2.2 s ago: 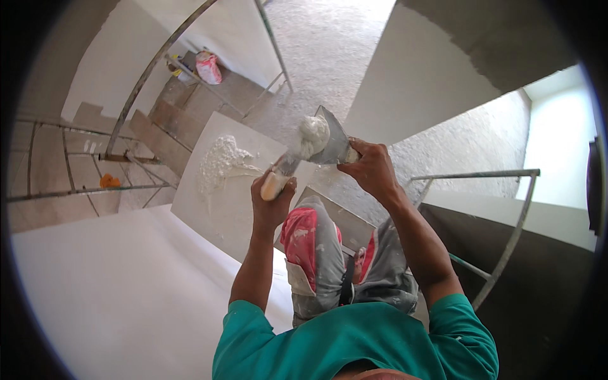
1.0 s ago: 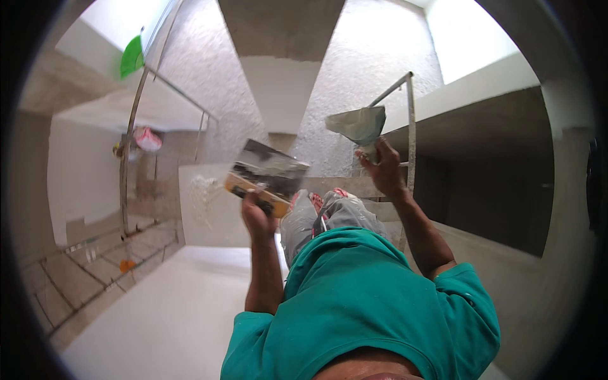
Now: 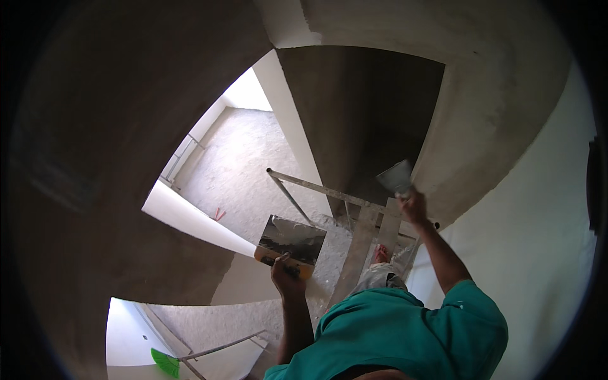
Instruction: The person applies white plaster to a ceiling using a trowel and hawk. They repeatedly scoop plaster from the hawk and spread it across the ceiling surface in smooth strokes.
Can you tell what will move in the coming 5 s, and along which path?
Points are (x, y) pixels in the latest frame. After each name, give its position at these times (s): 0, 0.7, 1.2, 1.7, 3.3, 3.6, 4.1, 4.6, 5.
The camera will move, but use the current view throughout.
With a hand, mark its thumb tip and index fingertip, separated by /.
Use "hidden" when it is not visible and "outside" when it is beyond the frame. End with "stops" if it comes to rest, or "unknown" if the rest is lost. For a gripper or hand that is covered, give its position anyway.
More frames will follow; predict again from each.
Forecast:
wide plastering blade with orange and black grip: (291, 246) (290, 240) (288, 224) (212, 131) (231, 234) (298, 272) (317, 316) (289, 279) (301, 297)
triangular metal putty knife: (397, 180) (585, 142) hidden hidden hidden (393, 318) (374, 303) (384, 274) (367, 279)
left hand: (285, 256)/(283, 247) (287, 251)/(286, 237) (288, 233)/(283, 222) (226, 152)/(224, 148) (223, 252)/(225, 237) (290, 287)/(288, 270) (323, 330)/(332, 315) (291, 296)/(293, 282) (287, 305)/(292, 289)

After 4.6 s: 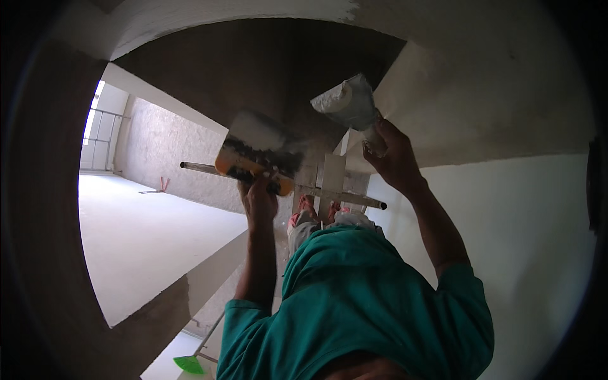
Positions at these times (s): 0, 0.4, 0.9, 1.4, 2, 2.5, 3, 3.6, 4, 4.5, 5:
wide plastering blade with orange and black grip: (260, 155) (282, 153) (114, 40) (220, 5) (109, 45) (121, 12) outside (293, 105) (345, 142) (317, 158) (146, 65)
triangular metal putty knife: (351, 106) (336, 124) (535, 125) (542, 117) (541, 109) (541, 116) (539, 103) (381, 115) (387, 117) (369, 108) (370, 151)
left hand: (270, 172)/(266, 158) (272, 169)/(269, 152) (128, 51)/(121, 52) (242, 26)/(217, 13) (130, 44)/(126, 43) (151, 15)/(142, 16) (393, 42)/(367, 5) (301, 138)/(280, 112) (326, 155)/(340, 130) (303, 174)/(309, 158) (161, 75)/(162, 73)
right hand: (364, 144)/(369, 119) (352, 135)/(339, 117) (527, 120)/(543, 125) (528, 114)/(538, 116) (527, 110)/(539, 111) (526, 114)/(544, 120) (524, 110)/(538, 113) (399, 147)/(409, 118) (402, 149)/(408, 119) (376, 143)/(384, 132) (374, 172)/(379, 163)

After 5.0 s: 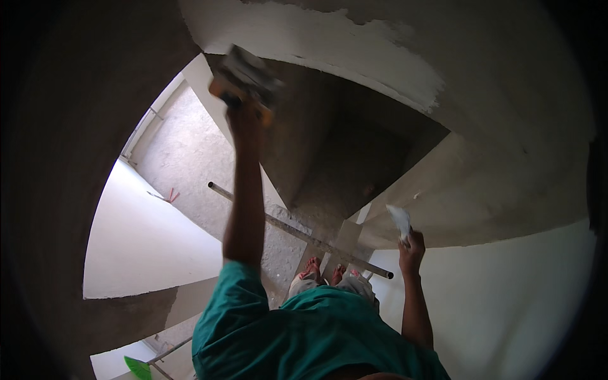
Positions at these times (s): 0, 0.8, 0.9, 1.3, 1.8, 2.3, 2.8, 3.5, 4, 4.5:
wide plastering blade with orange and black grip: (245, 83) (327, 40) (393, 66) (481, 139) (385, 209) (389, 232) (376, 232) (199, 42) (281, 28) (476, 135)
triangular metal putty knife: (401, 222) (410, 289) (412, 293) (422, 299) (423, 242) (413, 241) (407, 230) (412, 283) (412, 298) (410, 305)
left hand: (257, 99)/(256, 97) (345, 71)/(327, 47) (403, 96)/(387, 64) (478, 167)/(475, 142) (379, 228)/(375, 208) (368, 235)/(390, 224) (369, 243)/(370, 230) (213, 50)/(207, 48) (295, 49)/(285, 38) (473, 155)/(476, 131)
right hand: (400, 241)/(406, 233) (405, 306)/(411, 303) (406, 309)/(412, 306) (411, 314)/(418, 312) (421, 269)/(426, 254) (412, 267)/(421, 255) (397, 237)/(410, 220) (407, 301)/(413, 293) (407, 314)/(412, 309) (402, 322)/(407, 319)

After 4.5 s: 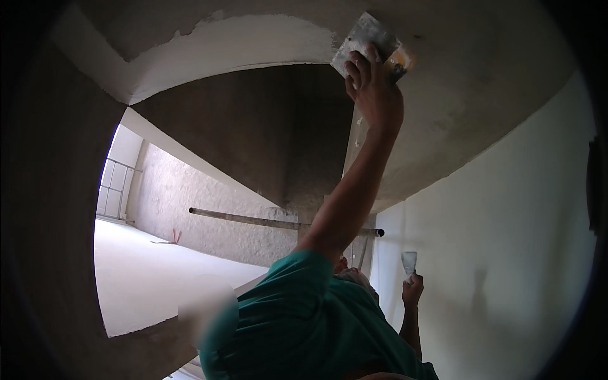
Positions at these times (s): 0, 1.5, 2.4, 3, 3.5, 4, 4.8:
wide plastering blade with orange and black grip: (371, 52) (334, 63) (352, 189) (310, 183) (136, 99) (179, 67) (130, 101)
triangular metal putty knife: (409, 263) (413, 253) (387, 179) (354, 167) (381, 210) (398, 242) (405, 248)
left hand: (381, 76)/(366, 48) (343, 86)/(324, 62) (334, 197)/(347, 177) (300, 195)/(303, 183) (148, 106)/(147, 105) (195, 74)/(181, 69) (139, 106)/(133, 103)
right hand: (406, 283)/(411, 278) (410, 274)/(415, 271) (389, 205)/(393, 190) (359, 180)/(351, 158) (387, 228)/(387, 210) (398, 262)/(401, 253) (406, 268)/(409, 264)

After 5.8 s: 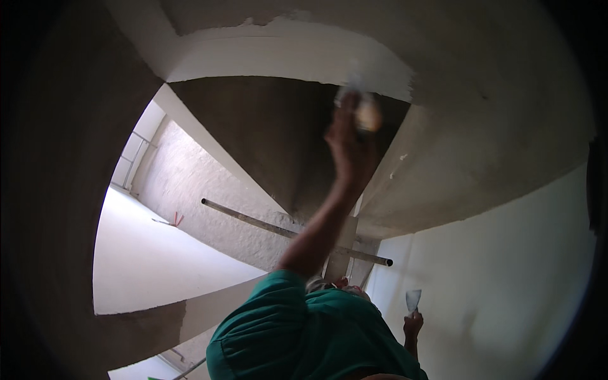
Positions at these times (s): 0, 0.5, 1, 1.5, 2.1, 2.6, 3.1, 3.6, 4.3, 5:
wide plastering blade with orange and black grip: (359, 106) (167, 56) (410, 81) (210, 79) (183, 74) (405, 106) (169, 91) (153, 72) (374, 93) (148, 69)
triangular metal putty knife: (412, 301) (414, 299) (412, 302) (409, 308) (412, 303) (414, 300) (414, 296) (411, 293) (412, 296) (411, 282)
left hand: (355, 126)/(345, 94) (183, 67)/(175, 63) (413, 109)/(403, 73) (231, 93)/(228, 93) (198, 83)/(192, 79) (411, 131)/(403, 101) (181, 98)/(178, 97) (166, 82)/(162, 76) (376, 124)/(363, 90) (161, 79)/(157, 77)
right hand: (407, 319)/(412, 316) (411, 317)/(415, 316) (403, 319)/(408, 319) (403, 323)/(406, 323) (407, 321)/(412, 320) (404, 317)/(411, 316) (409, 315)/(413, 313) (407, 312)/(412, 311) (407, 314)/(411, 313) (409, 302)/(414, 301)

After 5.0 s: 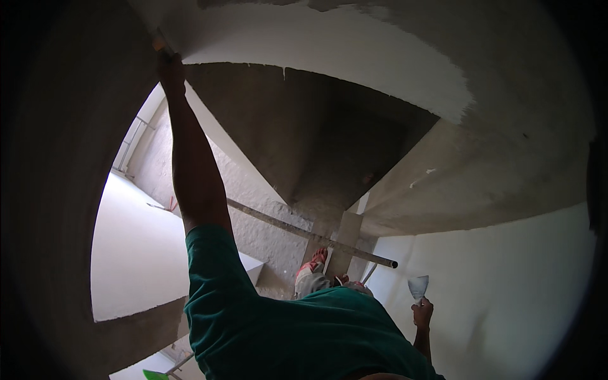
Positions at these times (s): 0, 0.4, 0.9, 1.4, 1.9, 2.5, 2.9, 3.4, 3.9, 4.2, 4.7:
wide plastering blade with orange and black grip: (162, 44) (255, 30) (457, 152) (396, 211) (338, 185) (258, 90) (287, 91) (223, 94) (204, 80) (207, 76) (256, 82)
triangular metal putty knife: (418, 288) (414, 294) (432, 290) (426, 238) (434, 228) (424, 241) (426, 242) (430, 246) (428, 245) stops
left hand: (178, 57)/(173, 54) (279, 52)/(260, 42) (451, 179)/(451, 150) (394, 238)/(387, 212) (336, 206)/(337, 200) (272, 97)/(265, 92) (304, 103)/(292, 95) (238, 97)/(225, 93) (214, 82)/(205, 80) (218, 78)/(209, 76) (269, 89)/(259, 84)
right hand: (414, 307)/(419, 306) (410, 313)/(415, 312) (423, 306)/(426, 305) (425, 265)/(431, 249) (427, 251)/(430, 238) (417, 262)/(419, 258) (420, 262)/(420, 260) stops

